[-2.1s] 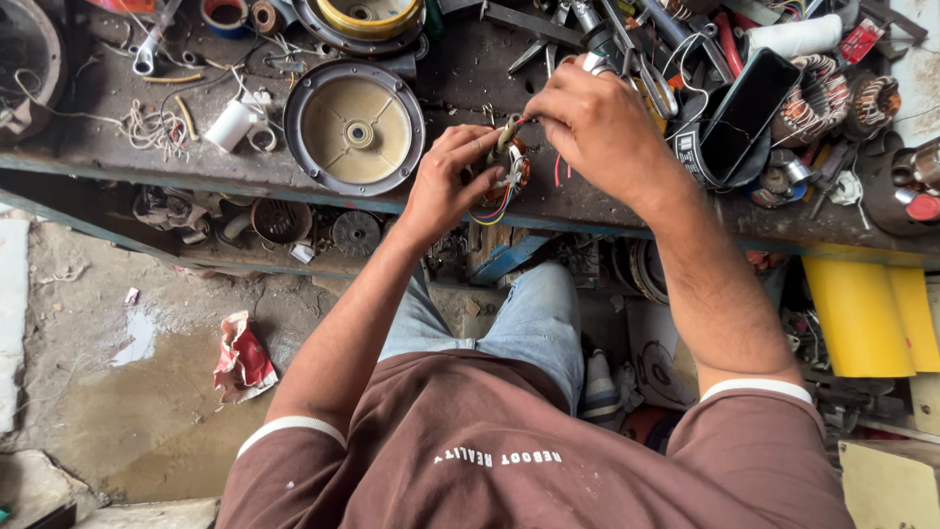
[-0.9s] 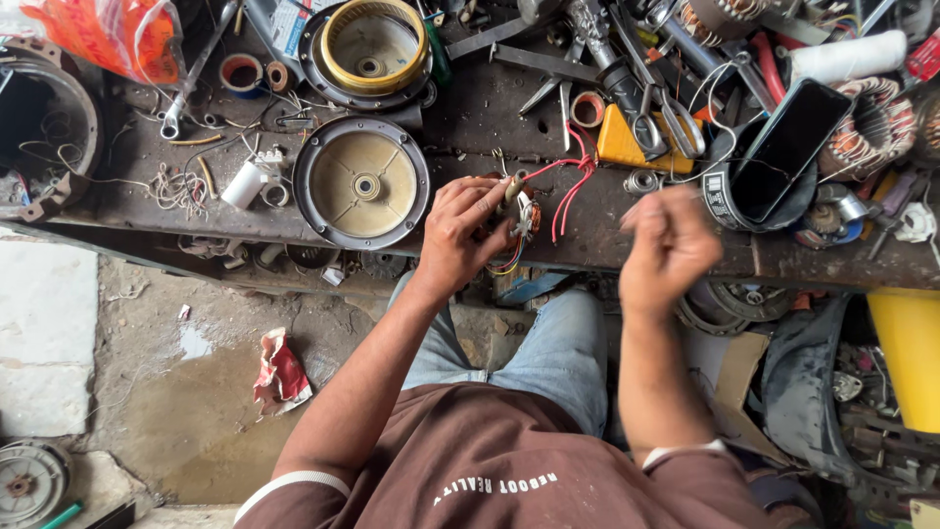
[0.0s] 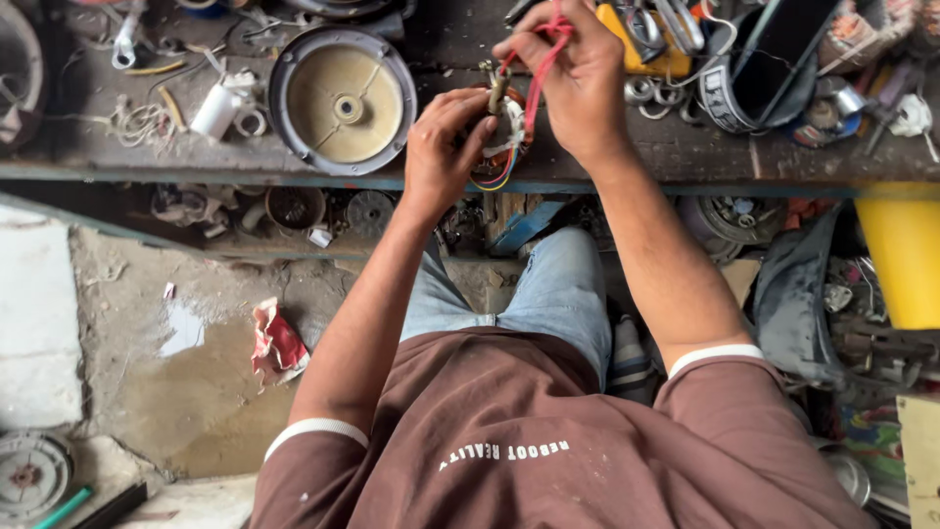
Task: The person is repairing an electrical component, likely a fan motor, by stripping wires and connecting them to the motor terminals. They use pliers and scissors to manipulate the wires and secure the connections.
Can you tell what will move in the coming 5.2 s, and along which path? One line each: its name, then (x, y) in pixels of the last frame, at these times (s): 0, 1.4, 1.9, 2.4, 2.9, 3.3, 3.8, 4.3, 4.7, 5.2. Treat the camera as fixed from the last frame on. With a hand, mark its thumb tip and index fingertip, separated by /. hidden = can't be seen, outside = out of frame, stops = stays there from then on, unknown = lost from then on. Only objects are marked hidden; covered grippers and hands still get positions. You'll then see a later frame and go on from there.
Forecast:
knotted red wire: (554, 37) hidden (515, 76) (523, 92) (550, 68) (564, 68) (561, 113) (535, 71) (533, 74) (527, 54)
left hand: (489, 119)/(489, 92) (481, 114)/(483, 93) (490, 126)/(491, 95) (470, 126)/(487, 92) (471, 127)/(488, 89) (493, 100)/(501, 75) (550, 105)/(548, 94) (516, 72)/(514, 59) (516, 75)/(517, 53) (502, 62)/(498, 50)

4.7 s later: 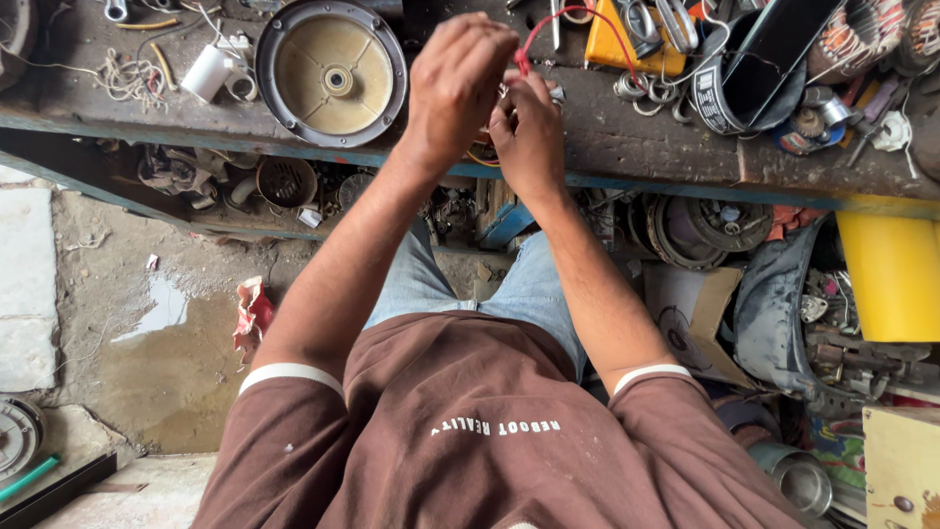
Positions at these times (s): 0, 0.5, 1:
knotted red wire: (526, 56) (523, 37) (528, 58)

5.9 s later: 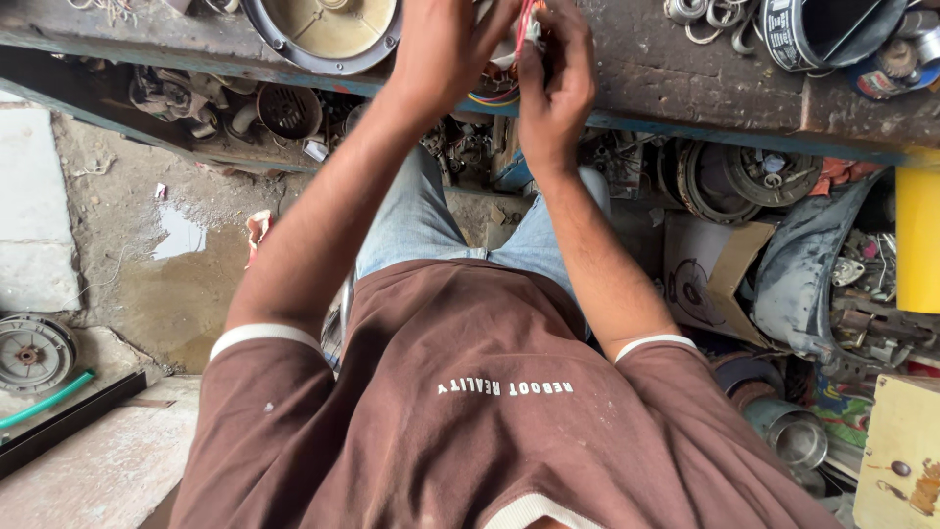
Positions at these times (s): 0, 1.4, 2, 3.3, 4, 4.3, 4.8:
fan motor stator with shaft and coloured leads: (502, 56) outside (460, 7) (478, 21) (472, 19) (466, 13) (470, 8)
knotted red wire: (524, 22) outside outside outside outside outside outside
left hand: (502, 18)/outside (441, 79)/(447, 52) (418, 66)/(421, 41) (462, 18)/(470, 0) (462, 17)/(462, 4) (460, 14)/(456, 3) (458, 20)/(450, 8)
right hand: (523, 50)/(536, 19) (471, 77)/(483, 37) (481, 69)/(485, 68) (499, 20)/(506, 14) (488, 2)/outside (487, 1)/outside (494, 17)/outside

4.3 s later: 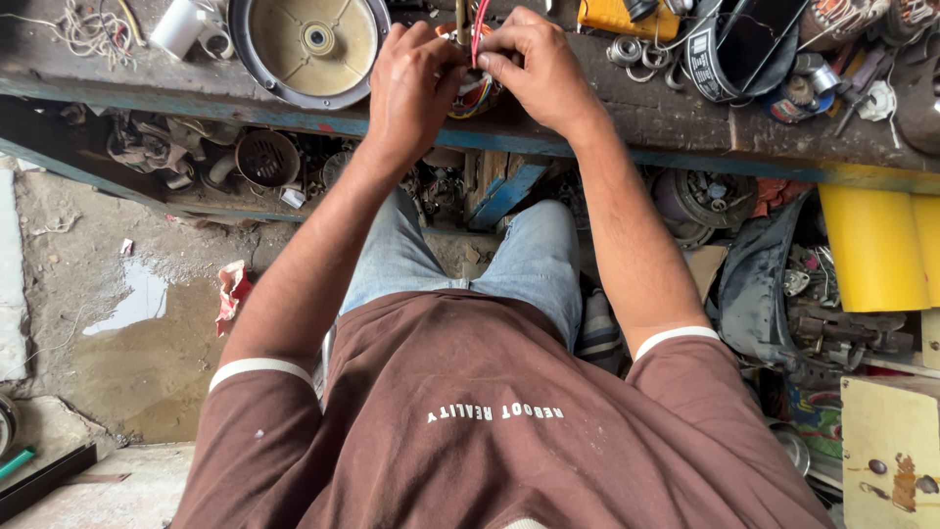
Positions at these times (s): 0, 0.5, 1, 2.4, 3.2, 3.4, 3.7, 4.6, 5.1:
knotted red wire: (480, 21) outside (518, 7) (529, 44) (504, 45) (500, 45) (511, 38) (474, 8) (490, 4)
left hand: (459, 71)/(456, 62) (458, 76)/(451, 66) (458, 81)/(452, 70) (470, 93)/(468, 76) (474, 96)/(478, 62) (475, 94)/(476, 60) (474, 94)/(465, 48) (469, 80)/(455, 70) (466, 75)/(459, 67)
right hand: (481, 61)/(481, 47) (487, 73)/(488, 54) (473, 82)/(483, 59) (483, 76)/(490, 64) (487, 80)/(494, 74) (485, 79)/(490, 73) stops

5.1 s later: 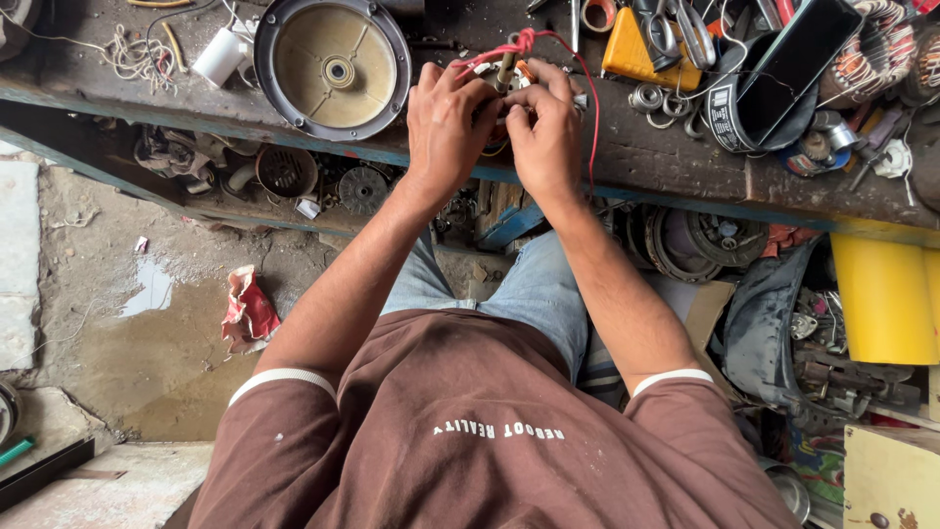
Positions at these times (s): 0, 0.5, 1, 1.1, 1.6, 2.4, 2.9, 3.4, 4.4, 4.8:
knotted red wire: (523, 41) (533, 37) (511, 19) (513, 17) (503, 21) (494, 39) (497, 54) (480, 55) (496, 64) (546, 74)
left hand: (495, 104)/(488, 96) (496, 107)/(490, 97) (491, 95)/(485, 88) (493, 93)/(484, 87) (490, 92)/(481, 88) (501, 99)/(497, 84) (503, 99)/(499, 87) (499, 90)/(492, 86) (503, 107)/(502, 92) (508, 110)/(511, 93)
right hand: (514, 108)/(511, 103) (515, 111)/(513, 103) (514, 88)/(502, 86) (514, 87)/(501, 84) (502, 96)/(510, 94) (509, 87)/(510, 87) (515, 94)/(513, 93) (525, 90)/(513, 83) (516, 97)/(519, 97) (517, 98)/(513, 87)

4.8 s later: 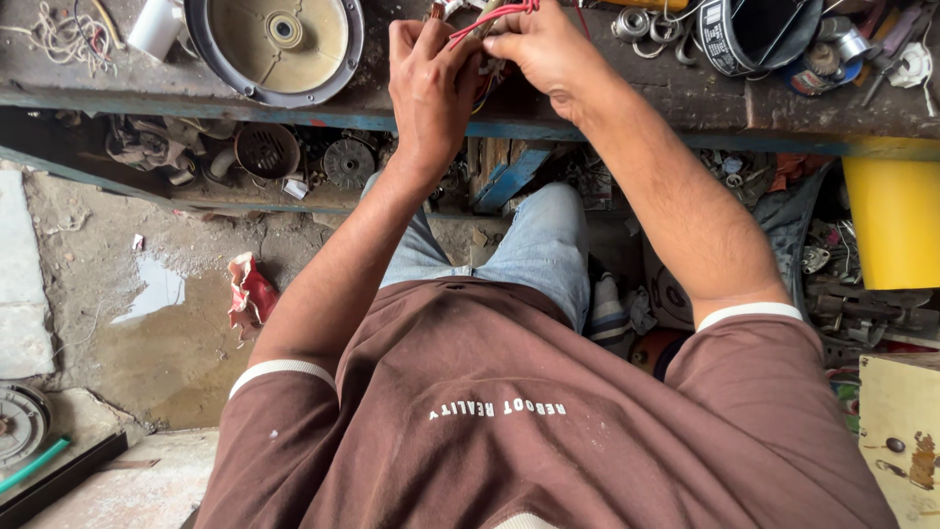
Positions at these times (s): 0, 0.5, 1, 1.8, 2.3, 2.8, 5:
knotted red wire: (514, 9) (450, 28) (461, 11) (472, 23) (470, 12) hidden (451, 38)
left hand: (476, 56)/(477, 36) (475, 59)/(470, 49) (474, 55)/(472, 28) (469, 51)/(471, 29) (469, 41)/(466, 29) (464, 31)/(452, 21) (487, 51)/(470, 30)
right hand: (487, 42)/(481, 30) (494, 57)/(495, 48) (485, 33)/(478, 34) (490, 35)/(493, 44) (491, 32)/(486, 45) (504, 14)/(506, 21) (496, 54)/(502, 47)

